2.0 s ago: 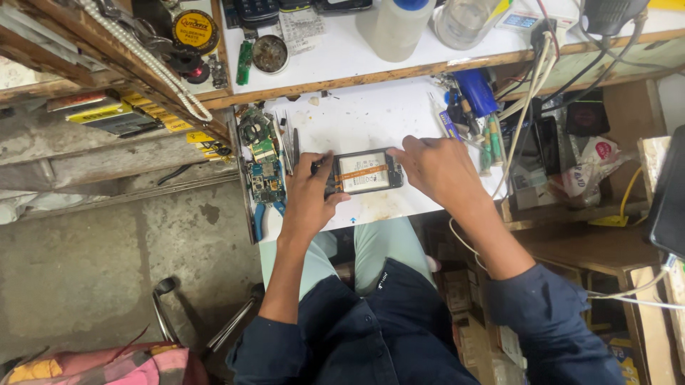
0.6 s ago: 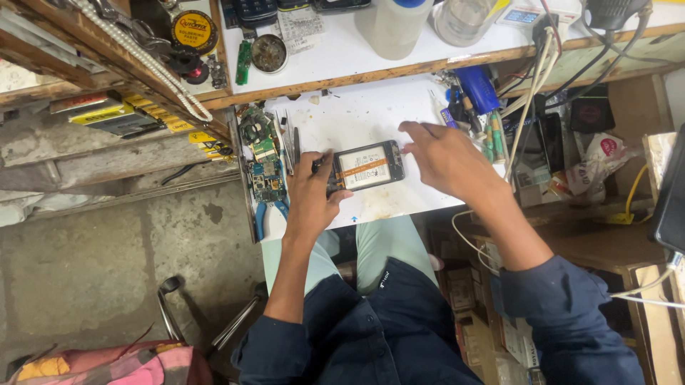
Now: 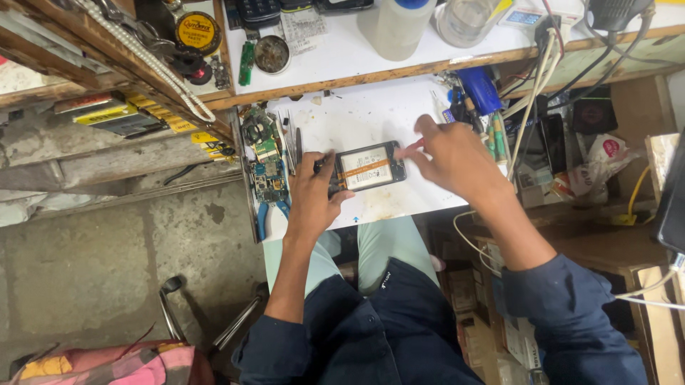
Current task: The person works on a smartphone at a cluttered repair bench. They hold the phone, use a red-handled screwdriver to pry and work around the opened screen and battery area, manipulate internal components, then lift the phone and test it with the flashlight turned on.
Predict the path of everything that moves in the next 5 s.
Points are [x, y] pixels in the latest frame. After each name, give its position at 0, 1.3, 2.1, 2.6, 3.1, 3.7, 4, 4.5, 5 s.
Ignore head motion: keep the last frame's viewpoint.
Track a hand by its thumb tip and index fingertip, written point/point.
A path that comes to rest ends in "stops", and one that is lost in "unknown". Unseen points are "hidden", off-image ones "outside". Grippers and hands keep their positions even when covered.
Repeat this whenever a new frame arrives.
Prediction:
red-handled screwdriver: [411, 149] [416, 146] [401, 92] [397, 91] [400, 91] [439, 143] [437, 149] [427, 159] [421, 158]
right hand: [409, 146]/[418, 132] [421, 151]/[417, 129] [407, 77]/[404, 79] [411, 71]/[407, 69] [416, 73]/[413, 69] [429, 145]/[461, 118] [427, 153]/[451, 128] [419, 155]/[435, 138] [418, 158]/[425, 148]

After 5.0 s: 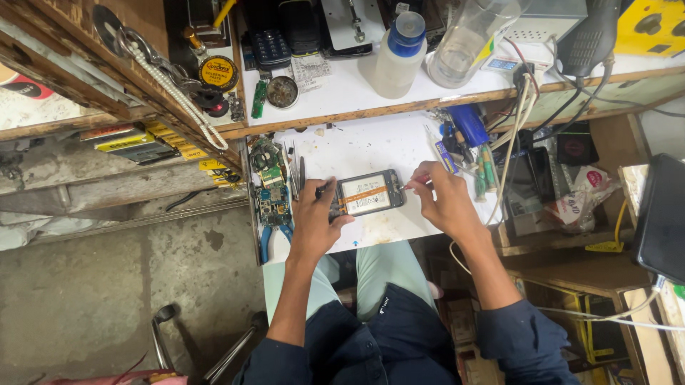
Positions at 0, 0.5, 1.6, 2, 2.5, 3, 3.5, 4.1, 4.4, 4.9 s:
red-handled screwdriver: [416, 184] hidden hidden [410, 184] [416, 183] [419, 182] [437, 171] stops
right hand: [414, 184]/[420, 175] [401, 180]/[415, 180] [408, 178]/[413, 166] [408, 182]/[410, 160] [413, 183]/[415, 165] [415, 183]/[420, 162] [435, 171]/[453, 148] stops

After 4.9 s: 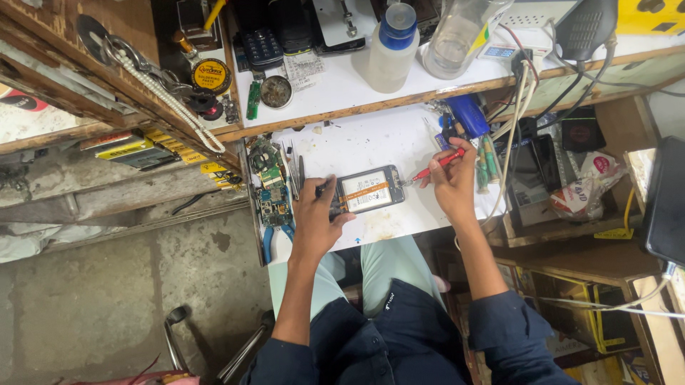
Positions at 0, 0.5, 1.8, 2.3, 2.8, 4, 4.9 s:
red-handled screwdriver: [437, 166] [437, 166] [396, 123] [394, 121] [415, 133] [409, 165] hidden
right hand: [432, 163]/[451, 140] [434, 163]/[452, 142] [405, 109]/[400, 113] [404, 104]/[400, 99] [421, 121]/[415, 124] [396, 166]/[409, 158] [390, 164]/[389, 157]

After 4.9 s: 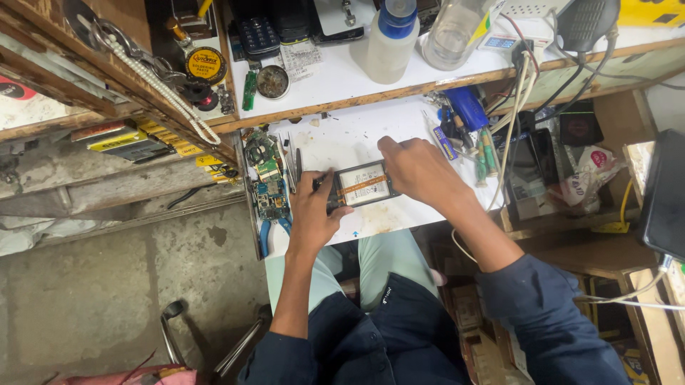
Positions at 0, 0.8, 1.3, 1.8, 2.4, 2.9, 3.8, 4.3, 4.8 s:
opened black smartphone with exposed battery: [360, 186] [360, 185] [360, 186] [360, 186] [360, 185] [360, 186] [365, 200] [365, 208] [359, 189]
left hand: [353, 210]/[331, 171] [353, 211]/[330, 170] [352, 211]/[331, 171] [353, 212]/[331, 171] [353, 212]/[331, 172] [353, 212]/[330, 171] [357, 228]/[335, 187] [359, 237]/[338, 197] [355, 219]/[330, 174]
right hand: [389, 156]/[388, 149] [382, 162]/[381, 143] [391, 164]/[383, 138] [390, 156]/[394, 142] [392, 162]/[398, 144] [393, 163]/[393, 141] [399, 179]/[401, 164] [403, 191]/[404, 178] [397, 172]/[403, 164]

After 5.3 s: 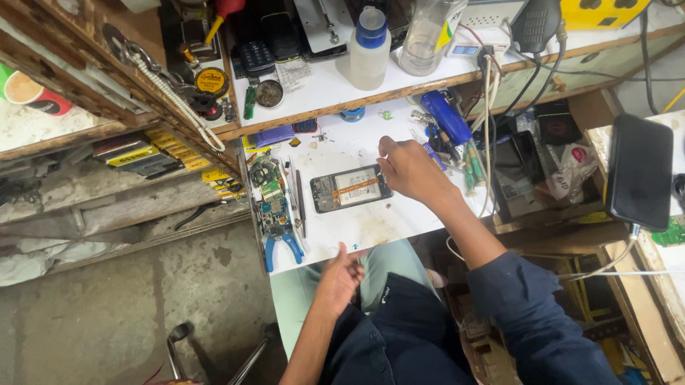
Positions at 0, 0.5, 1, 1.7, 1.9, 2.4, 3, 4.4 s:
red-handled screwdriver: hidden hidden hidden hidden [389, 159] [383, 160] [413, 148] [409, 155]
white pull-out work drawer: [362, 182] [365, 190] [366, 197] [365, 183] stops
left hand: [344, 248]/[356, 252] [347, 248]/[346, 243] [351, 252]/[354, 254] [349, 215]/[333, 188] [353, 211]/[328, 165] [349, 212]/[327, 176] stops
right hand: [381, 161]/[385, 156] [383, 159]/[389, 154] [370, 152]/[376, 148] [381, 164]/[390, 158] [381, 164]/[388, 156] [373, 162]/[371, 146] [407, 150]/[424, 125] [406, 156]/[423, 131]

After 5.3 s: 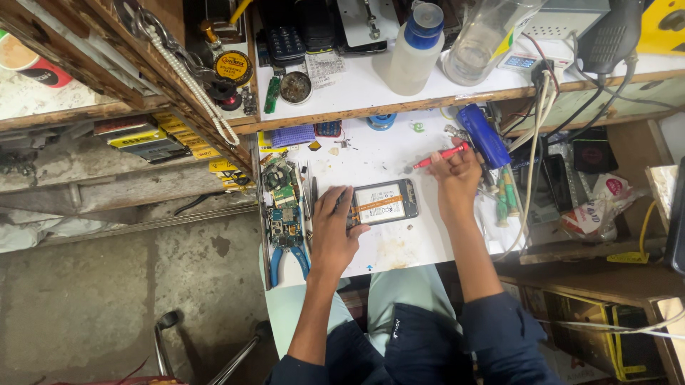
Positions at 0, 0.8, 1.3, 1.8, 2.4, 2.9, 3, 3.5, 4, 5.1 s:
red-handled screwdriver: [439, 156] [419, 132] [417, 134] [417, 135] [444, 182] [425, 194] [425, 197] hidden hidden [417, 196]
right hand: [435, 157]/[448, 142] [423, 127]/[421, 124] [421, 128]/[419, 124] [422, 127]/[430, 113] [435, 182]/[458, 167] [419, 190]/[436, 182] [413, 193]/[427, 188] [408, 197]/[411, 184] [413, 199]/[410, 179] [413, 200]/[416, 171]

